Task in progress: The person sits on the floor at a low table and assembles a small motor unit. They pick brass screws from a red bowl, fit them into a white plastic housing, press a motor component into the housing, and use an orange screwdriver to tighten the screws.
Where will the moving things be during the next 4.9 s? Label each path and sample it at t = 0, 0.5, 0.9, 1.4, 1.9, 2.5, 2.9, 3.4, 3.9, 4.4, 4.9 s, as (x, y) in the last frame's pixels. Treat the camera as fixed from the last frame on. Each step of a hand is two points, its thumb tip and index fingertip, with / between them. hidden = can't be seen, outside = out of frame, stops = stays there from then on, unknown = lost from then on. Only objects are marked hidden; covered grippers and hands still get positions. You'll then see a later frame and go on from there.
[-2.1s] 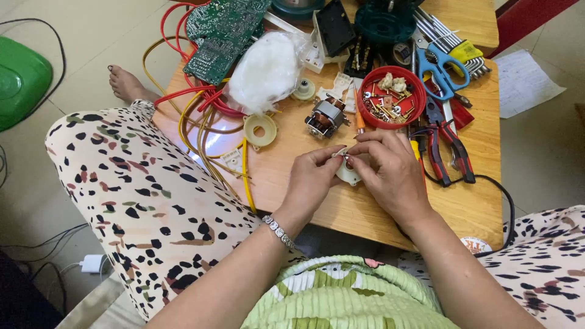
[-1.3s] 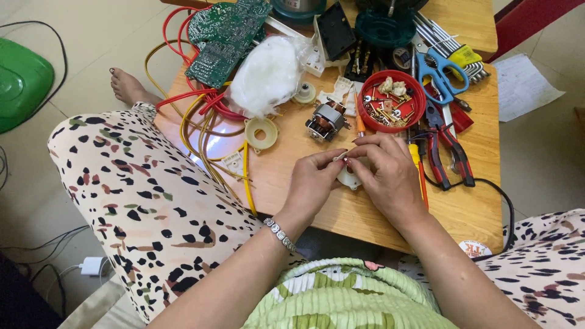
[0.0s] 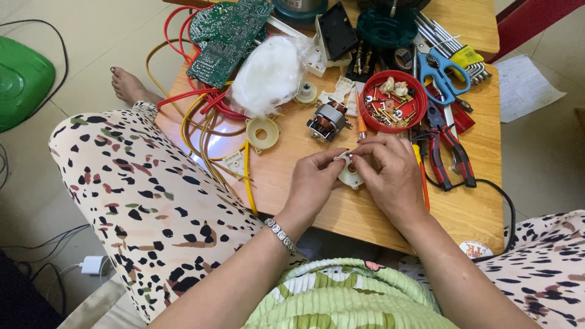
white round plastic housing: (351, 170) (351, 169) (351, 169) (351, 167) (346, 154) (352, 162) stops
small metal screw: (343, 156) (352, 151) (352, 151) (357, 144) hidden hidden hidden hidden hidden hidden hidden
left hand: (342, 162)/(344, 151) (342, 162)/(340, 147) (342, 161)/(340, 147) (344, 159)/(341, 146) (338, 151)/(336, 137) (347, 155)/(344, 147) (347, 156)/(345, 150) stops
right hand: (354, 158)/(353, 156) (357, 156)/(361, 153) (355, 155)/(362, 152) (360, 149)/(365, 137) (355, 157)/(362, 142) (361, 150)/(361, 141) (361, 148)/(361, 144) (375, 137)/(373, 135) (426, 125)/(407, 117) (433, 126)/(413, 111) (428, 123)/(407, 123)

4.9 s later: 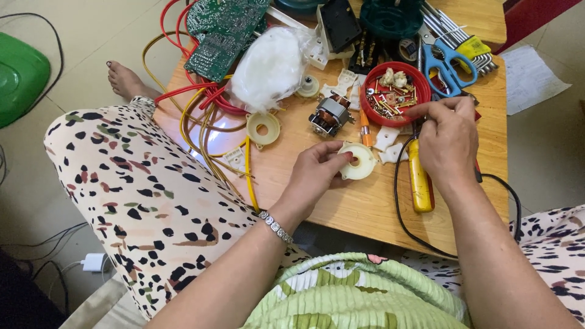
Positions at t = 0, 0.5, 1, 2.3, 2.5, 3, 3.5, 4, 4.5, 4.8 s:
right hand: (432, 119)/(411, 119) (429, 124)/(394, 120) (423, 125)/(393, 115) (425, 124)/(399, 110) (419, 123)/(393, 116) (423, 125)/(398, 107) (424, 123)/(395, 112) (416, 122)/(388, 110) (403, 126)/(378, 110) (413, 125)/(386, 110)

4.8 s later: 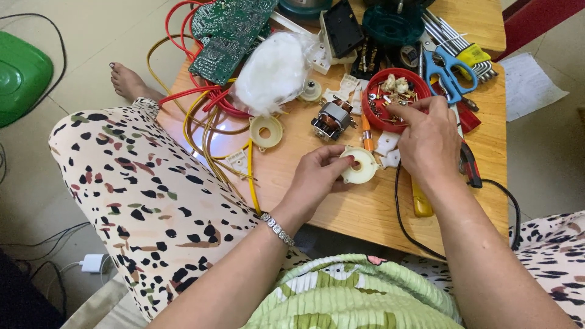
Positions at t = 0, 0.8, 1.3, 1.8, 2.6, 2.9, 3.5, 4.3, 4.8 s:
right hand: (416, 126)/(389, 111) (414, 123)/(384, 117) (419, 121)/(393, 116) (421, 119)/(394, 106) (421, 118)/(401, 108) (424, 113)/(402, 100) (434, 108)/(408, 106) (432, 108)/(421, 90) (436, 109)/(422, 95)

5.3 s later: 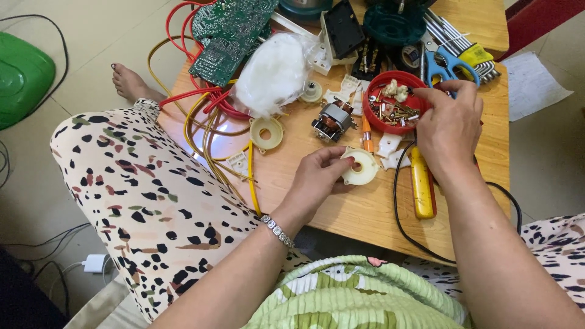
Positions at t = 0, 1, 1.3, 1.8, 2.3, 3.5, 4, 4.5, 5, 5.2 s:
right hand: (435, 111)/(417, 95) (426, 110)/(413, 98) (433, 110)/(415, 102) (428, 108)/(408, 105) (424, 111)/(400, 103) (403, 118)/(375, 109) (406, 118)/(378, 110) (412, 112)/(381, 101) (414, 115)/(382, 110) (411, 118)/(384, 107)

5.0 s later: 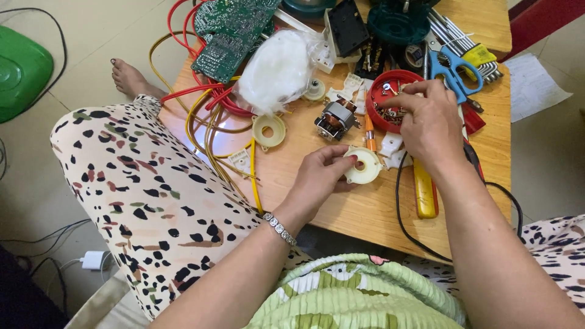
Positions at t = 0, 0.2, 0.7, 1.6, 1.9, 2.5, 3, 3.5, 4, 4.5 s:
right hand: (416, 112)/(384, 107) (413, 115)/(386, 104) (420, 115)/(387, 108) (420, 117)/(392, 105) (423, 117)/(397, 110) (429, 113)/(401, 111) (429, 114)/(404, 112) (426, 112)/(400, 114) (425, 114)/(392, 115) (428, 118)/(397, 119)

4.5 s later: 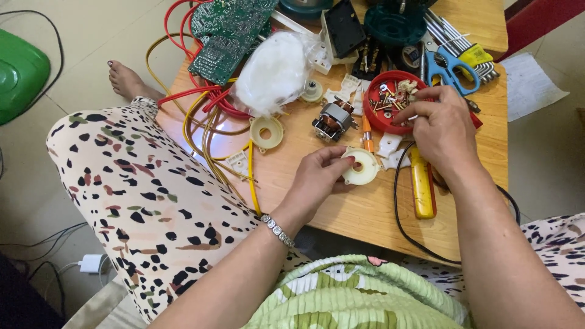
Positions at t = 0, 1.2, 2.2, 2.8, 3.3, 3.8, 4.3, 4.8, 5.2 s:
right hand: (428, 120)/(397, 121) (441, 112)/(416, 109) (445, 113)/(423, 121) (438, 112)/(414, 120) (431, 114)/(406, 110) (445, 113)/(429, 116) (442, 112)/(420, 115) (423, 114)/(410, 118) (410, 118)/(411, 116)

